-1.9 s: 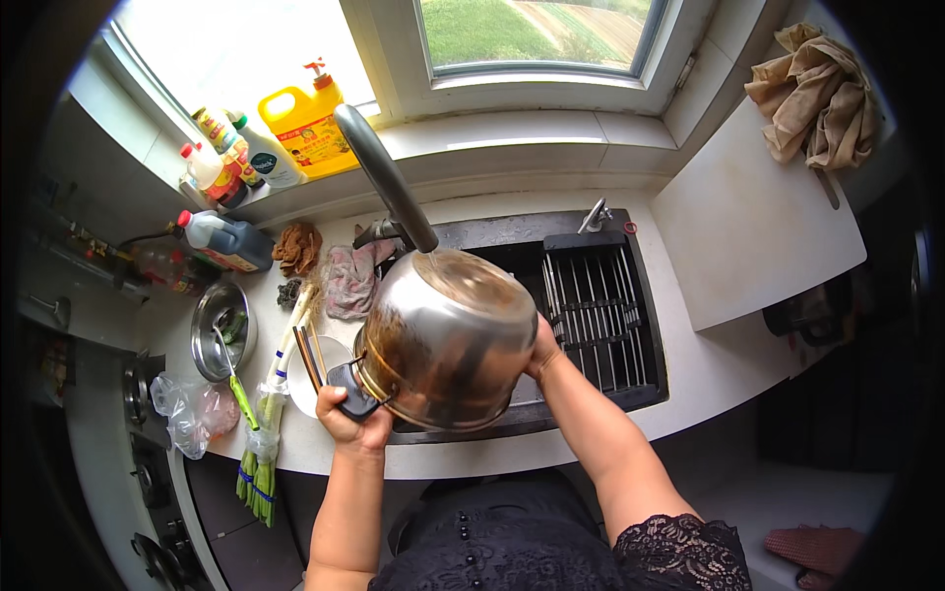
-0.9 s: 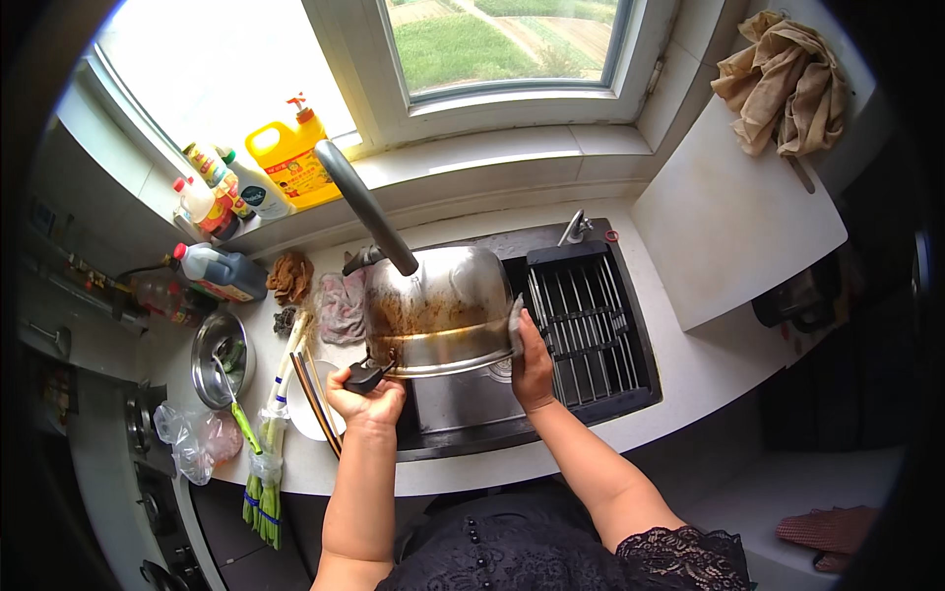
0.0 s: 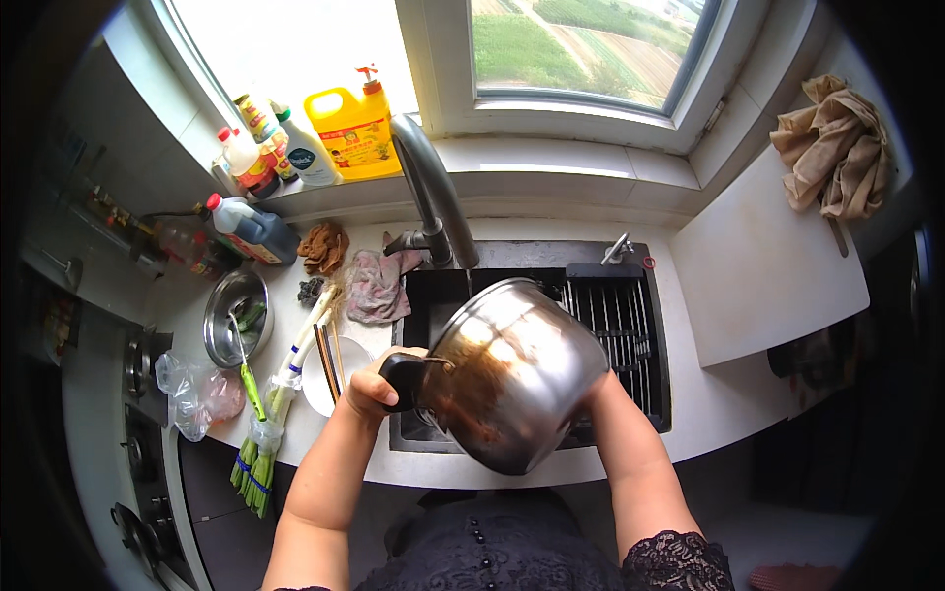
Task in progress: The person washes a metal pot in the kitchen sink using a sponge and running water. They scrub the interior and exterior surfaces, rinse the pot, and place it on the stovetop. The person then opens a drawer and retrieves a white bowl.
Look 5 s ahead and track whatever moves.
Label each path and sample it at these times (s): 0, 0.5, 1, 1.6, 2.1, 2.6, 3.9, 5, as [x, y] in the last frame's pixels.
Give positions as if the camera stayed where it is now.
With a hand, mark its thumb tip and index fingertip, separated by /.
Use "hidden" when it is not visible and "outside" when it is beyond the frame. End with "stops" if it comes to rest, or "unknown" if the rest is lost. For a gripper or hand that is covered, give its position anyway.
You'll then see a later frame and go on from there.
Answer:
steel pot with black handles: [511, 375] [514, 373] [498, 349] [475, 372] [467, 370] [448, 379] [511, 383] [509, 417]
gray sponge cloth: [589, 324] [603, 311] [597, 296] [588, 279] hidden hidden hidden hidden
left hand: [383, 399]/[443, 369] [414, 322]/[420, 310] [418, 370]/[419, 369] [416, 416]/[422, 415] [420, 420]/[426, 419] [421, 410]/[425, 413] [445, 498]/[440, 497] [417, 523]/[414, 519]
right hand: [565, 328]/[550, 331] [611, 307]/[602, 305] [607, 281]/[590, 276] [583, 285]/[584, 271] [535, 304]/[535, 298] [406, 276]/[401, 260] [582, 332]/[556, 332] [598, 370]/[561, 366]

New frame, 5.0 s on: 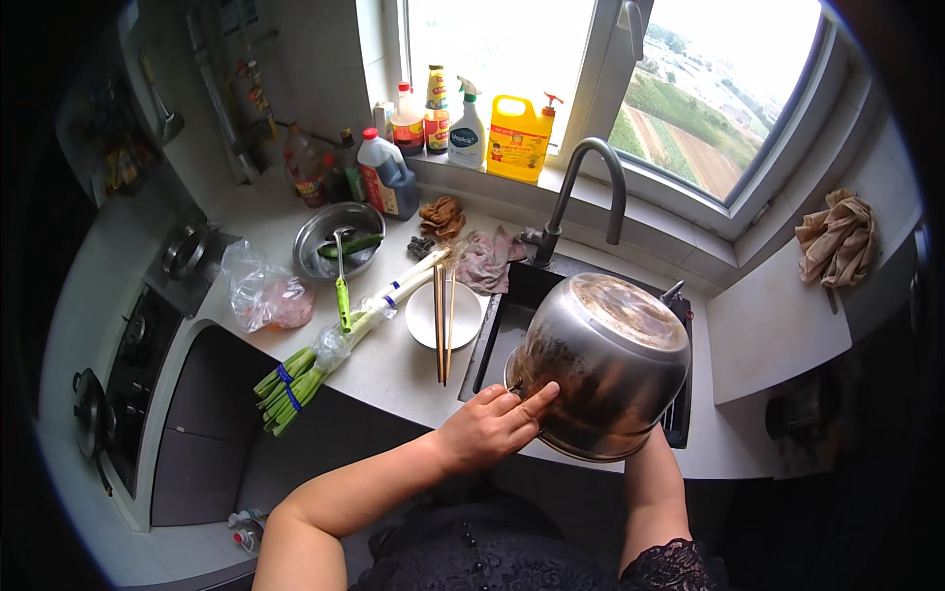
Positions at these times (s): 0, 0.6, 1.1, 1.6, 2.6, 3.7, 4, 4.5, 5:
steel pot with black handles: [602, 366] [607, 363] [603, 345] [521, 310] [125, 323] [129, 327] [128, 325] [118, 325] [118, 325]
domed steel pot lid: [186, 248] [186, 248] [186, 248] [186, 248] [186, 248] [186, 248] [199, 253] [182, 239] [82, 296]
left hand: [527, 429]/[526, 424] [543, 421]/[546, 416] [519, 416]/[523, 408] [343, 369]/[363, 368] [84, 352]/[90, 354] [94, 356]/[100, 359] [94, 358]/[101, 361] [79, 336]/[72, 339] [77, 312]/[88, 302]
right hand: [655, 363]/[629, 355] [658, 349]/[629, 342] [680, 328]/[646, 319] [564, 222]/[557, 221] [126, 267]/[130, 267] [140, 271]/[143, 277] [208, 264]/[220, 276] [196, 262]/[195, 265] [101, 283]/[102, 295]

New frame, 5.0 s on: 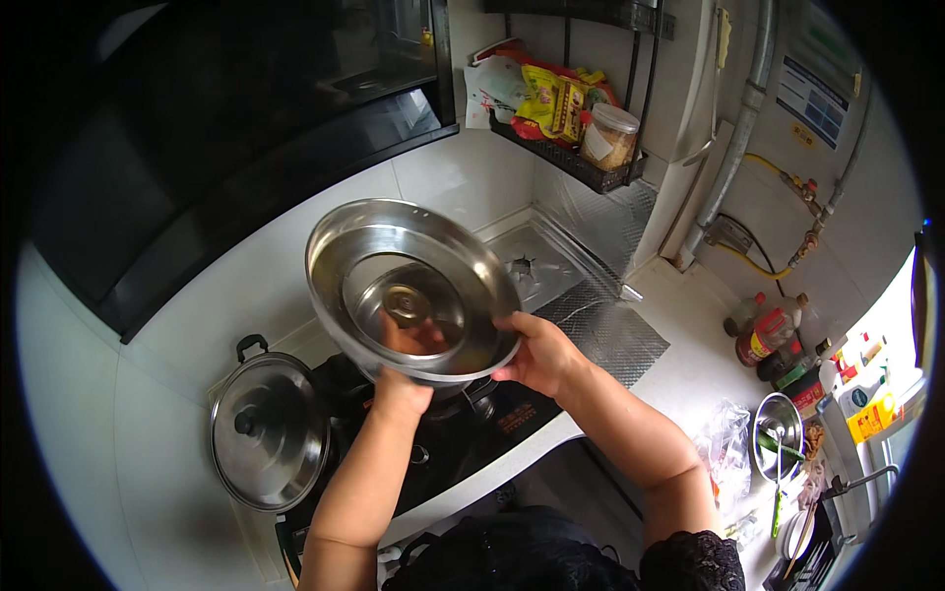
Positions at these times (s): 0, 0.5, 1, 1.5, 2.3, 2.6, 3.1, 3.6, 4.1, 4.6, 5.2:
domed steel pot lid: [412, 293] [414, 316] [422, 316] [446, 311] [453, 328] stops
bunch of green onions: [730, 529] [730, 529] [730, 529] [730, 529] [729, 538] [725, 505] [723, 485] stops
dish rack drawer: hidden hidden hidden hidden [704, 553] [704, 553] [696, 541] [663, 529] [616, 548] [596, 550] [596, 550]
bunch of wooden chopsticks: [800, 540] [800, 540] [800, 540] [800, 540] [800, 540] [800, 540] [800, 540] [800, 540] [800, 540] [802, 526] [718, 587]
left hand: [374, 313]/[417, 308] [413, 290]/[386, 278] [426, 297]/[400, 293] [477, 308]/[448, 269] [659, 541]/[655, 551] [630, 495]/[625, 500] [659, 487]/[672, 480] [627, 487]/[632, 497] [583, 540]/[569, 554] [563, 549]/[537, 562] [564, 561]/[543, 565]
right hand: [502, 313]/[484, 332] [497, 304]/[495, 303] [474, 320]/[488, 292] [483, 368]/[488, 342] [686, 557]/[693, 556] [696, 523]/[697, 517] [706, 554]/[702, 546] [688, 552]/[681, 549] [639, 584]/[635, 583] [799, 528]/[805, 530] [739, 571]/[726, 576]

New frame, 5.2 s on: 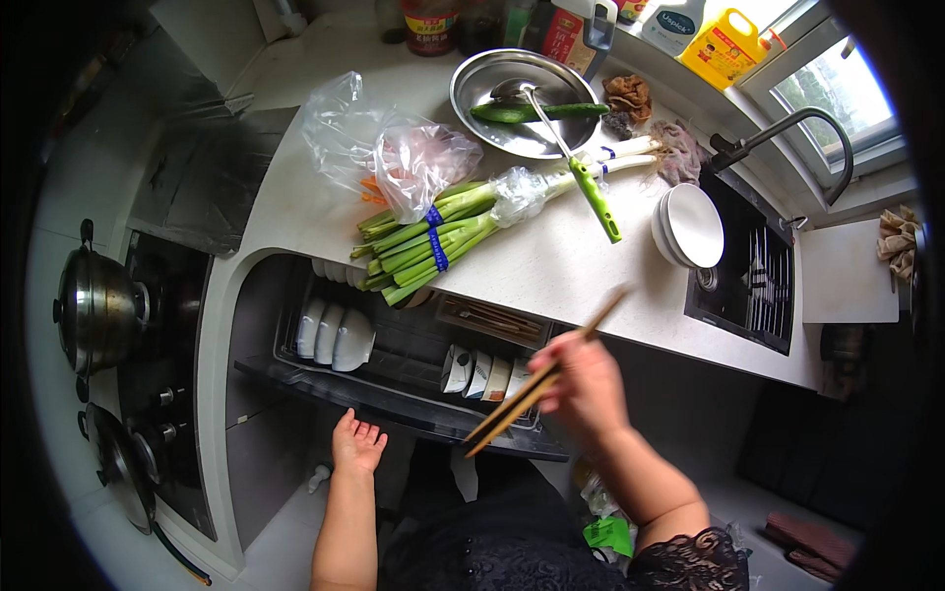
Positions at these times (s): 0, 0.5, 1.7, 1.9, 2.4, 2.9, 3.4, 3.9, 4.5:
bunch of wooden chopsticks: [546, 372] [500, 322] hidden hidden hidden hidden hidden hidden hidden
white ceramic bowl: [692, 226] [692, 226] [692, 227] [687, 225] [741, 243] [781, 285] [713, 336] [404, 350] [379, 347]
left hand: [349, 407]/[358, 416] [360, 412]/[366, 415] [670, 247]/[637, 235] [663, 242]/[632, 202] [709, 292]/[724, 240] [755, 320]/[767, 278] [666, 371]/[688, 355] [401, 367]/[394, 363] [373, 356]/[369, 353]
right hand: [572, 331]/[552, 348] [509, 325]/[503, 327] [710, 257]/[710, 264] [697, 261]/[698, 249] [733, 273]/[721, 261] [744, 295]/[737, 276] [716, 361]/[704, 329] [427, 352]/[431, 348] [406, 368]/[409, 357]

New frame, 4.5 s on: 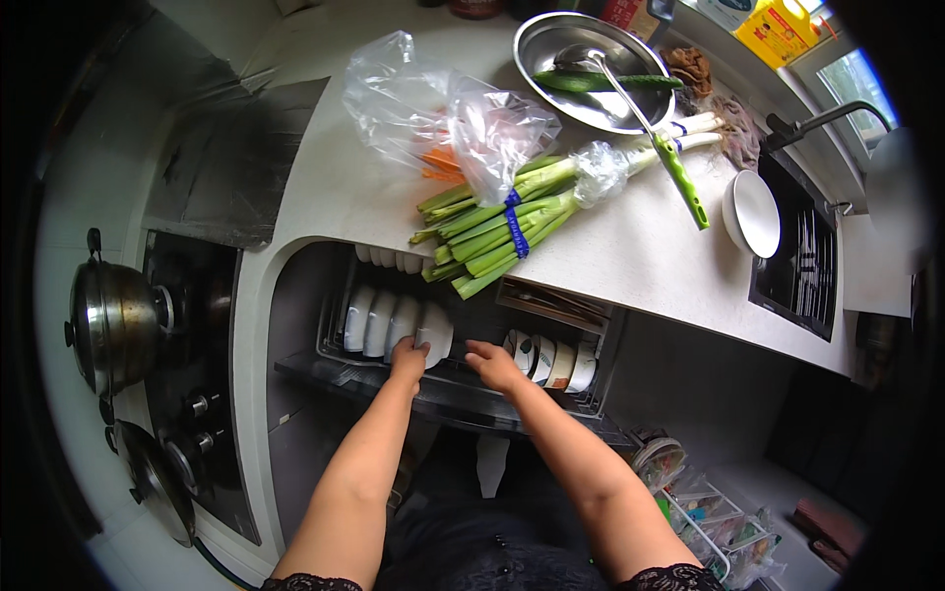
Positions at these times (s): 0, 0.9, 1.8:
white ceramic bowl: [434, 334] [513, 341] [513, 341]
white ceramic bowl: [752, 214] [740, 211] [806, 258]
left hand: [427, 343]/[421, 339] [725, 222]/[712, 208] [788, 261]/[764, 235]
right hand: [466, 357]/[467, 343] [739, 259]/[738, 242] [823, 285]/[807, 269]

